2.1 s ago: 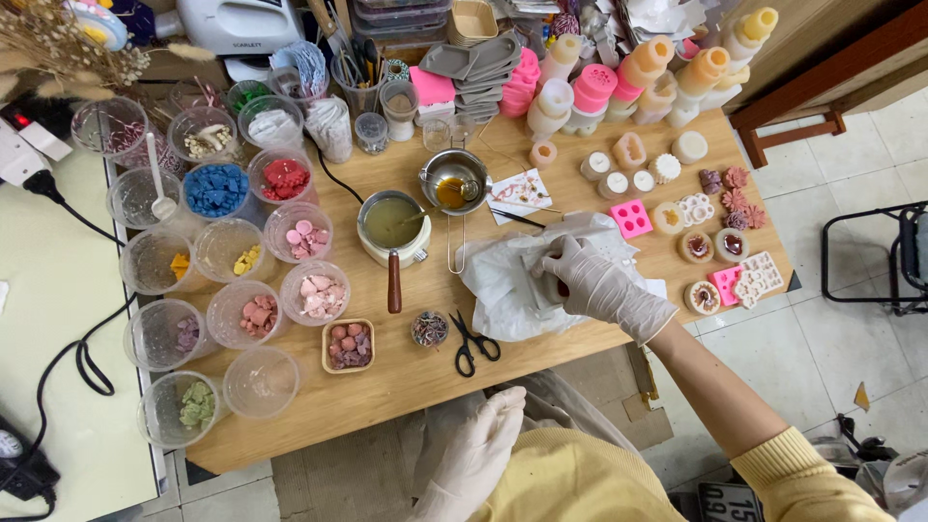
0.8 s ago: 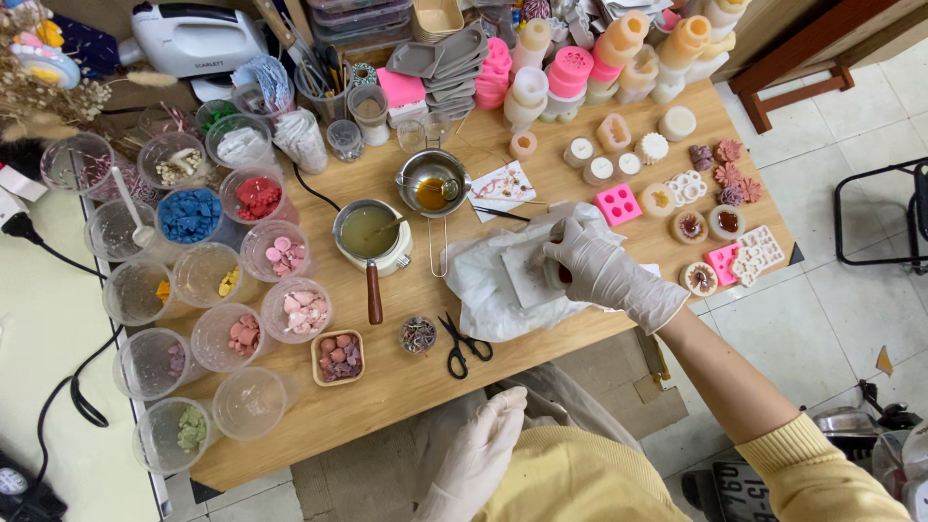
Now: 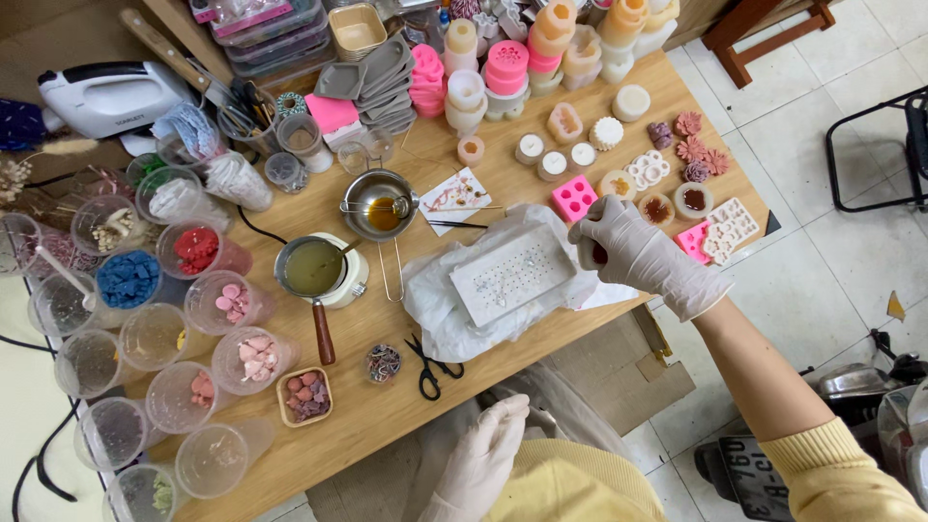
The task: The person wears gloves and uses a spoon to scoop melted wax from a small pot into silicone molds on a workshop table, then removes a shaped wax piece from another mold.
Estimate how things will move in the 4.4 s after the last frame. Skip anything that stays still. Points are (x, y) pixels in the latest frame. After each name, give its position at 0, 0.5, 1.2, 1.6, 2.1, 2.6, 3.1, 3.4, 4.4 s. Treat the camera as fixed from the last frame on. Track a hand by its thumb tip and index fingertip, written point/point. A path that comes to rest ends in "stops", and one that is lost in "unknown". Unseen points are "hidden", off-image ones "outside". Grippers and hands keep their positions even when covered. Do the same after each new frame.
square silicone mold with dark wax: (596, 252) (625, 241) (610, 231) (602, 231) (600, 235) (602, 237) (610, 231) stops
left hand: (521, 423)/(522, 403) (521, 289)/(517, 266) (486, 304)/(479, 281) (488, 297)/(480, 275) (492, 301)/(482, 278) (494, 303)/(484, 280) (490, 312)/(482, 289) (485, 321)/(481, 297) (428, 331)/(430, 314)
right hand: (601, 266)/(574, 241) (639, 246)/(617, 219) (625, 224)/(611, 208) (617, 223)/(605, 208) (617, 228)/(604, 212) (620, 231)/(606, 213) (634, 234)/(618, 201) (736, 232)/(748, 231) (737, 260)/(728, 267)

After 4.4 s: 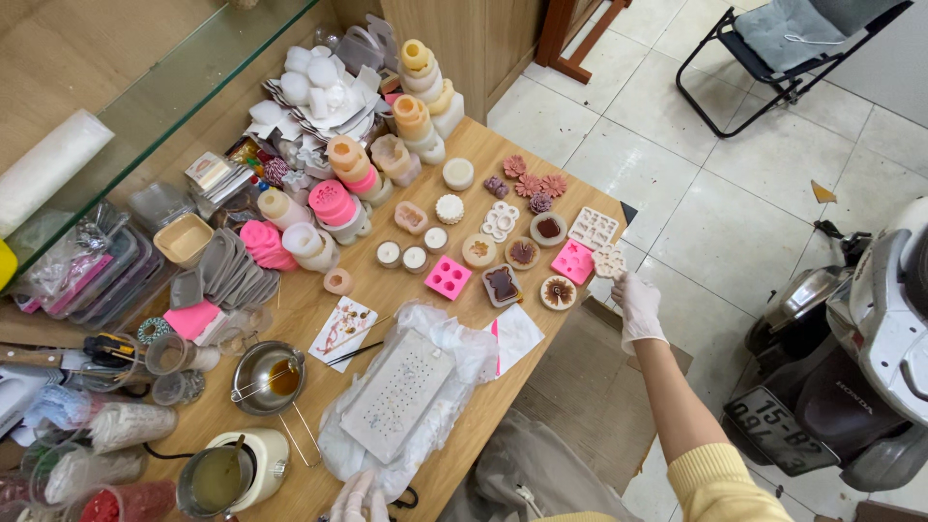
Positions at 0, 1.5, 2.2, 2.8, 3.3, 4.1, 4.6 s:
white rectangular multi-cavity mold: (593, 228) (614, 229) (459, 372) (376, 431) stops
white scalloped flower mold: (609, 261) (577, 262) stops
steel melting pot with wire handle: (270, 377) (270, 377) (270, 377) (264, 392) (280, 423) (347, 497) outside
steel measuring spoon: (293, 367) (293, 367) (293, 367) (293, 367) (347, 370) (400, 426) (347, 499)
left hand: (376, 485)/(370, 468) (369, 506)/(361, 487) (324, 514)/(299, 513) (282, 437)/(299, 432) (303, 519)/(316, 513) outside outside
right hand: (618, 264)/(614, 274) (623, 240)/(625, 253) (495, 364)/(492, 360) (412, 426)/(421, 394) (305, 471)/(306, 437) outside (338, 488)/(334, 483)

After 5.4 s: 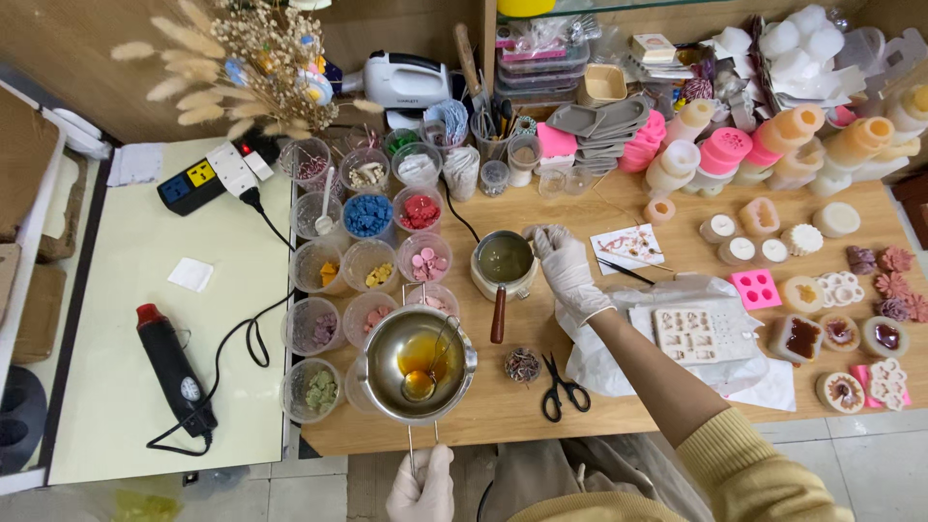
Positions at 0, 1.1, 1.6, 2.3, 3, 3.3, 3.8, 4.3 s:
steel melting pot with wire handle: (418, 362) (420, 343) (423, 343) (426, 343) (431, 343) (438, 336) (482, 283) (517, 243)
steel measuring spoon: (418, 384) (421, 375) (425, 375) (427, 375) (432, 373) (433, 366) (472, 313) (503, 278)
small saucepan with wooden handle: (505, 258) (505, 258) (505, 258) (505, 258) (508, 254) (512, 252) (566, 214) (606, 195)
thin gold stirring spoon: (522, 244) (514, 245) (515, 246) (520, 237) (538, 243) (546, 244) (605, 218) (639, 211)
left hand: (443, 451)/(443, 453) (436, 426)/(442, 429) (439, 425)/(443, 428) (440, 428)/(443, 426) (445, 427)/(449, 429) (451, 424)/(455, 429) (480, 352)/(498, 364) (503, 288)/(526, 305)
right hand: (532, 234)/(526, 239) (533, 229)/(527, 235) (532, 228)/(526, 235) (541, 225)/(533, 234) (541, 277)/(545, 287) (543, 286)/(540, 302) (588, 256)/(579, 273) (607, 233)/(592, 245)

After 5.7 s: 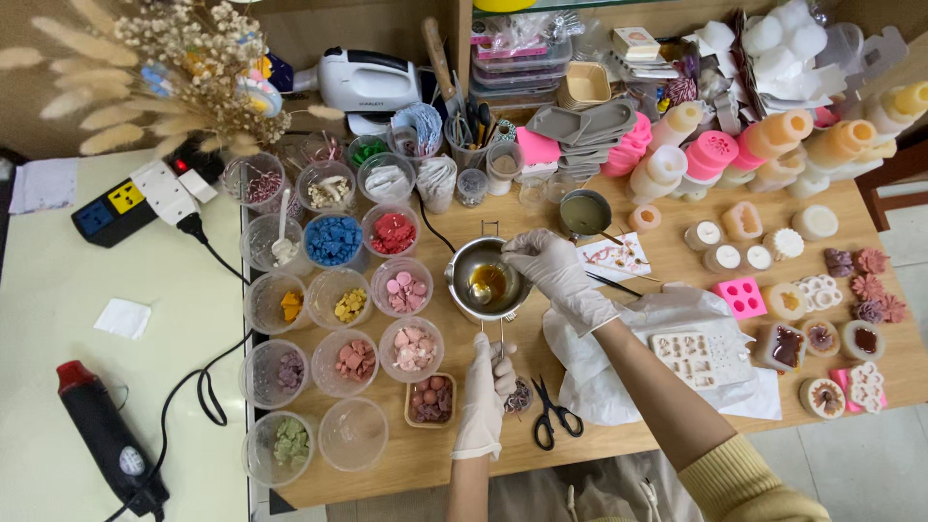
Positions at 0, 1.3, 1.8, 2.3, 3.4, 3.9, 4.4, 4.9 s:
steel melting pot with wire handle: (489, 278) (467, 283) stops
steel measuring spoon: (481, 289) (472, 300) (469, 297) (463, 304) (454, 280) (459, 297) (456, 288) (454, 296)
right hand: (512, 256)/(515, 247) (465, 292)/(476, 290) (460, 287)/(473, 290) (454, 290)/(463, 284) (491, 311)/(461, 279) (474, 280)/(465, 272) (478, 293)/(465, 283) (465, 293)/(474, 293)

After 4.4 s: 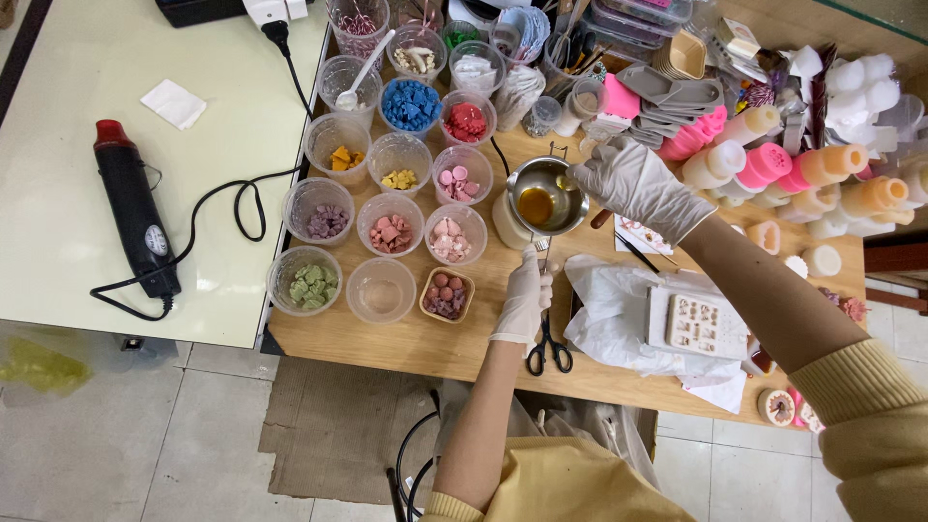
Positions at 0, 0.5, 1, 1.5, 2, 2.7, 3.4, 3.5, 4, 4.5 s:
steel measuring spoon: (564, 181) (558, 189) (572, 181) (560, 193) (566, 184) (551, 191) (553, 200) (546, 188) (543, 207) (565, 186)
right hand: (584, 193)/(576, 179) (573, 187)/(576, 194) (581, 170)/(586, 174) (586, 194)/(581, 177) (587, 183)/(586, 172) (569, 187)/(569, 179) (578, 195)/(579, 184) stops

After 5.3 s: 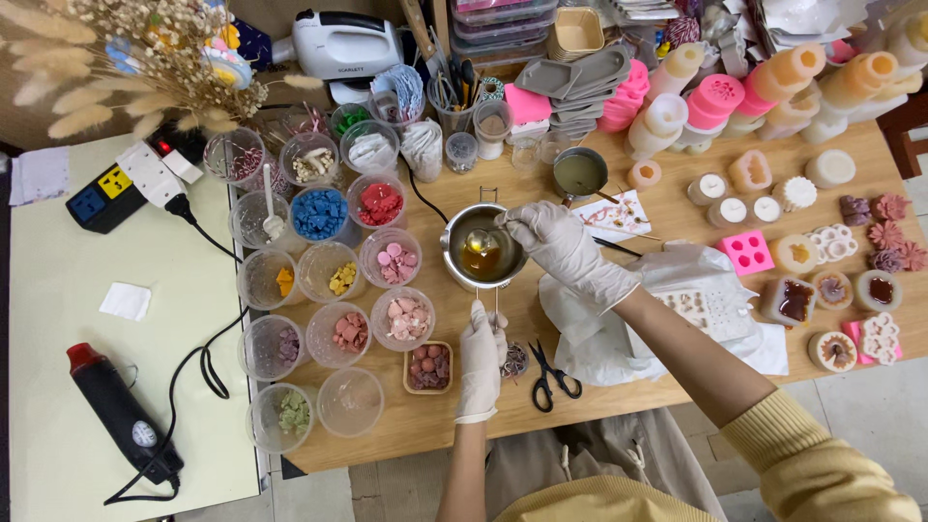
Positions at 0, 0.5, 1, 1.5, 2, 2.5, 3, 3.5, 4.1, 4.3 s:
steel melting pot with wire handle: (484, 245) (549, 277) (654, 332) (689, 341) (682, 334) (673, 334) (659, 332) (646, 330) stops
steel measuring spoon: (480, 242) (558, 262) (658, 334) (718, 350) (711, 347) (704, 349) (723, 346) (730, 341) stops
left hand: (476, 305)/(502, 328) (521, 360)/(535, 391) (614, 424)/(609, 414) (651, 432)/(644, 424) (649, 418)/(642, 427) (644, 413)/(639, 426) (632, 410)/(629, 425) (620, 408)/(621, 428) stops
right hand: (511, 229)/(509, 219) (597, 287)/(590, 265) (692, 355)/(695, 338) (786, 341)/(784, 336) (765, 336)/(768, 333) (757, 335)/(754, 334) (795, 331)/(786, 330) (791, 335)/(783, 337) (777, 342)/(783, 341) (777, 344)/(782, 343)

